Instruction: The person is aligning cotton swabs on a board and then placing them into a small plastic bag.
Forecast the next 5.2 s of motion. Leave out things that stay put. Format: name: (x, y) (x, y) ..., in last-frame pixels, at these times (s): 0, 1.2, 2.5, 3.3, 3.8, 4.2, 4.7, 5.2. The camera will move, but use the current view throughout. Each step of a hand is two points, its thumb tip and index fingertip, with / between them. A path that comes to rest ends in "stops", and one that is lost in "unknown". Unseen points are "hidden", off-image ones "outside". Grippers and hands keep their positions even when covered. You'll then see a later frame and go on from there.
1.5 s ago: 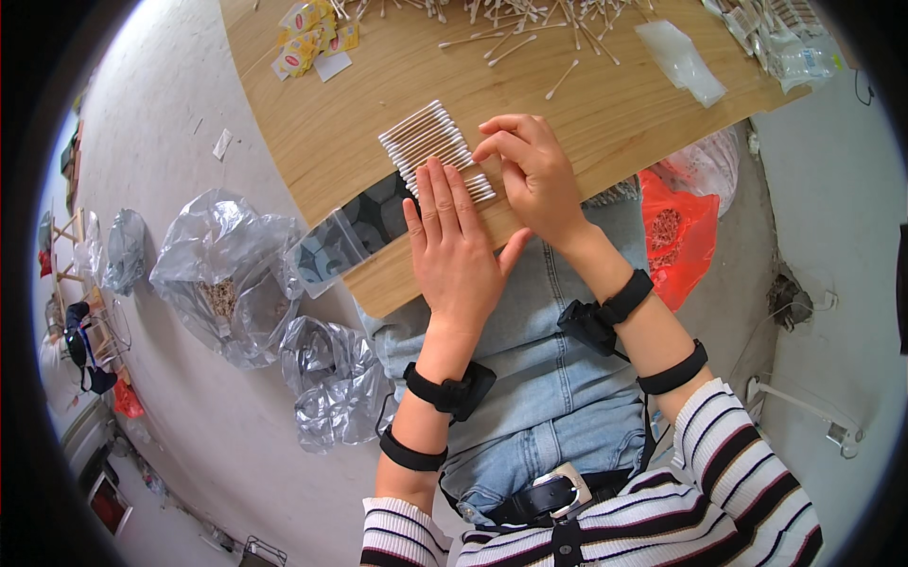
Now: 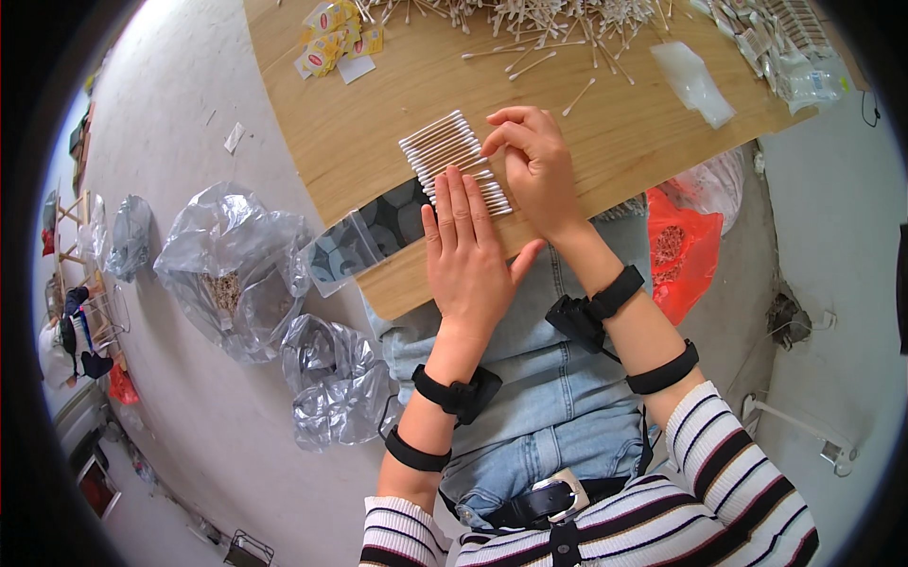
first row of cotton swabs: (472, 196) (471, 192) (480, 216) (469, 190) (469, 204) (452, 213) (438, 210) (427, 214)
second row of cotton swabs: (438, 140) (438, 140) (431, 137) (477, 70) stops
right hand: (506, 146)/(491, 151) (497, 149)/(487, 159) (454, 162)/(428, 129) (495, 82)/(493, 45) (509, 146)/(488, 124) (445, 162)/(437, 116) (435, 171)/(422, 122) (430, 170)/(408, 126)

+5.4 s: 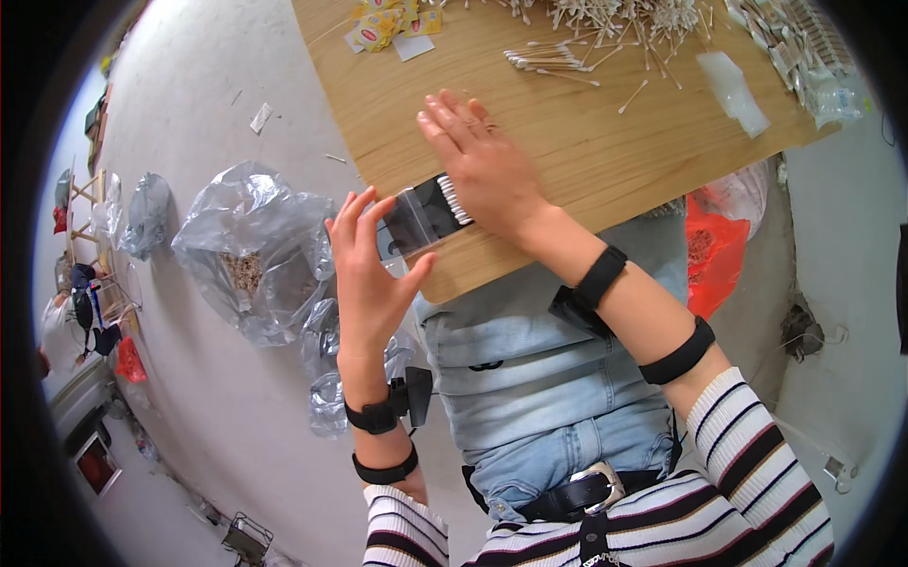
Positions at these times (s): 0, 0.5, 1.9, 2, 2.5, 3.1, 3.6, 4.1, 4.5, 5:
first row of cotton swabs: (455, 198) (437, 208) (424, 211) (419, 214) (411, 218) stops
small clear plastic bag: (404, 227) (403, 225) (355, 238) (359, 236) (368, 233) (368, 233) (368, 233) (368, 233) (393, 226) (396, 228)
yellow paper label: hidden hidden hidden hidden (365, 171) (425, 229) (475, 269) (465, 212) (449, 201) (422, 215)
left hand: (422, 253)/(387, 200) (421, 248)/(400, 195) (469, 255)/(400, 189) (490, 267)/(414, 196) (343, 187)/(314, 178) (396, 246)/(398, 247) (467, 274)/(458, 248) (403, 247)/(412, 231) (378, 210)/(347, 192) (389, 211)/(375, 200)
right hand: (446, 159)/(426, 115) (423, 165)/(406, 125) (455, 128)/(448, 81) (450, 101)/(439, 60) (409, 196)/(377, 185) (434, 207)/(422, 195) (459, 261)/(453, 226) (470, 215)/(478, 211) (450, 195)/(464, 181) (426, 205)/(435, 189)

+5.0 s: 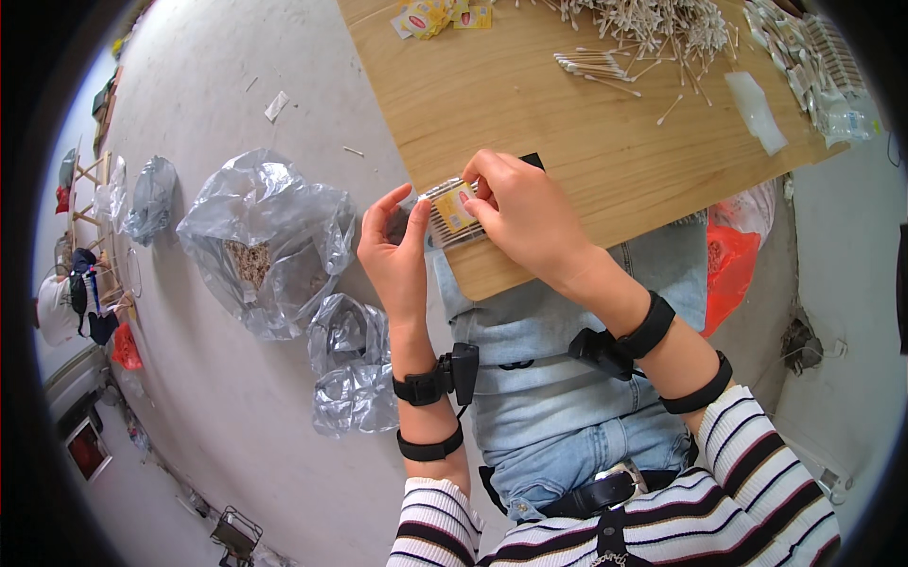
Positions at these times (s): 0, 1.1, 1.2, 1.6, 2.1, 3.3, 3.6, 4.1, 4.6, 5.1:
second row of cotton swabs: (590, 64) (590, 64) (590, 64) (579, 66) (587, 143) (571, 158) (569, 165) (567, 163) stops
left hand: (424, 202)/(409, 190) (435, 213)/(409, 187) (429, 214)/(400, 190) (471, 209)/(407, 169) (574, 199)/(549, 136) (595, 196)/(542, 132) (598, 195)/(545, 135) (596, 188)/(537, 129) (601, 195)/(539, 130) (606, 209)/(546, 129)
right hand: (466, 198)/(476, 183) (494, 171)/(467, 141) (505, 168)/(479, 137) (593, 78)/(582, 41) (580, 163)/(580, 105) (636, 86)/(623, 68) (613, 92)/(606, 84) (565, 134)/(553, 128) (576, 107)/(570, 106) (626, 126)/(612, 112)

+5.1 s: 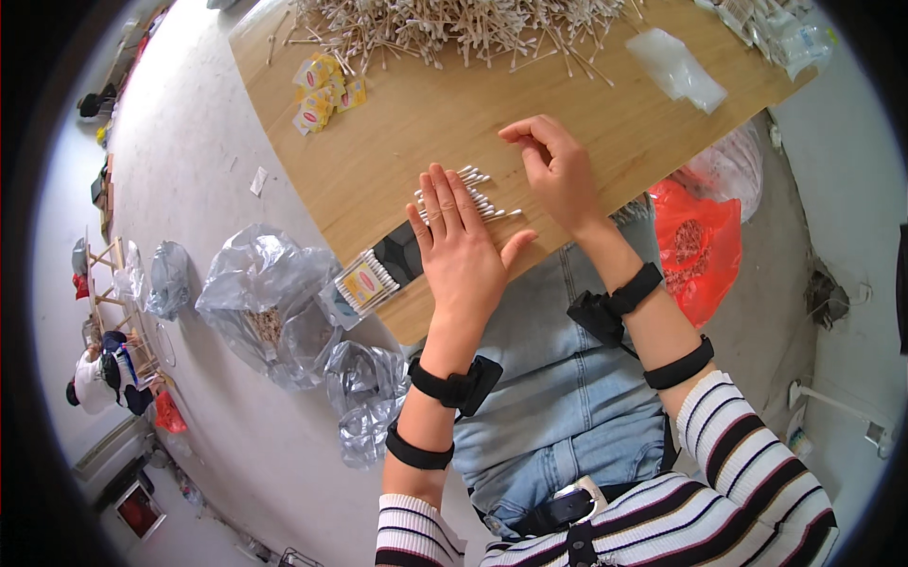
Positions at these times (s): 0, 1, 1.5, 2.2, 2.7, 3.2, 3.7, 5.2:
left hand: (530, 231)/(445, 174) (393, 231)/(369, 197) (366, 213)/(362, 176) (498, 217)/(415, 176) (528, 229)/(456, 184) (529, 228)/(454, 184) unknown
right hand: (530, 141)/(509, 132) (533, 151)/(507, 128) (497, 127)/(472, 109) (513, 136)/(495, 114) (510, 163)/(479, 149) (533, 179)/(509, 182) (521, 185)/(513, 195) (517, 171)/(501, 174)

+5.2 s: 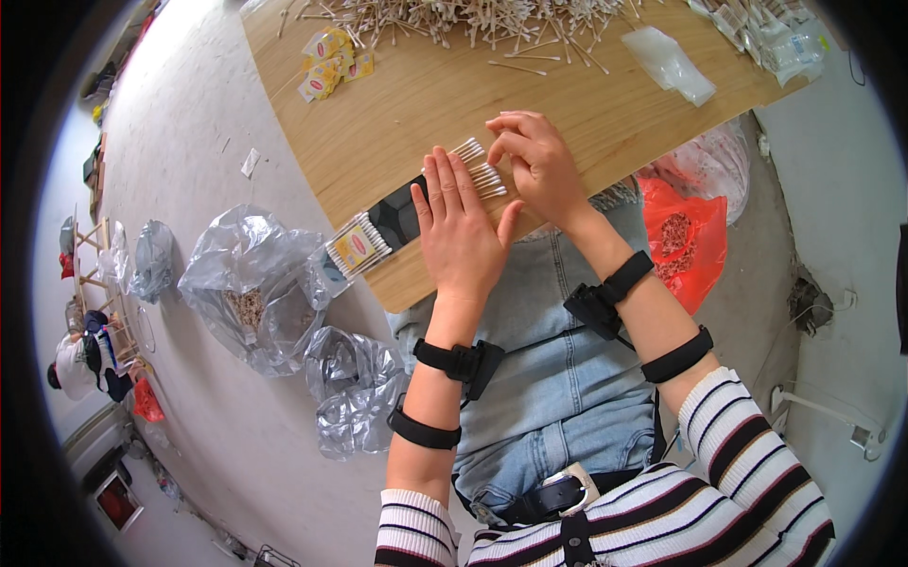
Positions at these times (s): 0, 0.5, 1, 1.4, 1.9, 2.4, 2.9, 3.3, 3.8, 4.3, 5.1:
first row of cotton swabs: (357, 244) (357, 244) (357, 244) (357, 244) (357, 244) (376, 245) (377, 242) (380, 243) (375, 244) (373, 247) (354, 252)
second row of cotton swabs: (474, 172) (474, 172) (475, 171) (464, 184) (437, 200) (388, 231) (387, 232) (388, 234) (380, 239) (385, 239) (368, 245)
small clear plastic bag: (346, 254) (346, 254) (346, 254) (346, 254) (346, 254) (372, 248) (374, 244) (376, 245) (373, 246) (365, 251) (342, 259)
yellow paper label: (353, 247) (353, 247) (353, 247) (353, 247) (353, 247) (372, 248) (375, 244) (378, 245) (375, 245) (372, 247) (347, 257)
right hand: (512, 150)/(497, 152) (508, 148)/(492, 145) (502, 145)/(485, 139) (505, 136)/(501, 106) (437, 147)/(421, 110) (378, 182)/(359, 147) (377, 188)/(355, 159) (380, 190)/(355, 164) (367, 195)/(346, 166) (376, 150)/(370, 131) (528, 103)/(523, 94)

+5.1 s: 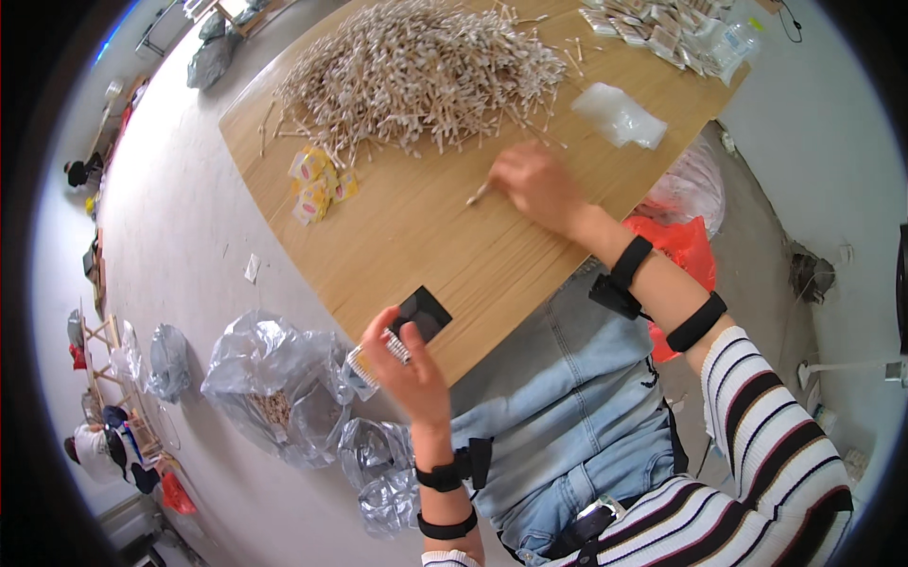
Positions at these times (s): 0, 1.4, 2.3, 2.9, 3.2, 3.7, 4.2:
small bunch of cotton swabs: (482, 190) (456, 238) (477, 259) (481, 259) (478, 273) (484, 247) hidden
loose handful of cotton swabs: hidden hidden hidden hidden hidden (462, 135) (490, 182)
left hand: (398, 327)/(384, 315) (472, 284)/(426, 249) (465, 288)/(456, 231) (441, 290)/(441, 272) (431, 282)/(431, 266) (522, 274)/(461, 243) unknown
right hand: (502, 189)/(496, 181) (480, 232)/(456, 208) (488, 248)/(474, 237) (503, 247)/(496, 238) (500, 263)/(490, 255) (452, 167)/(446, 139) (527, 215)/(527, 196)

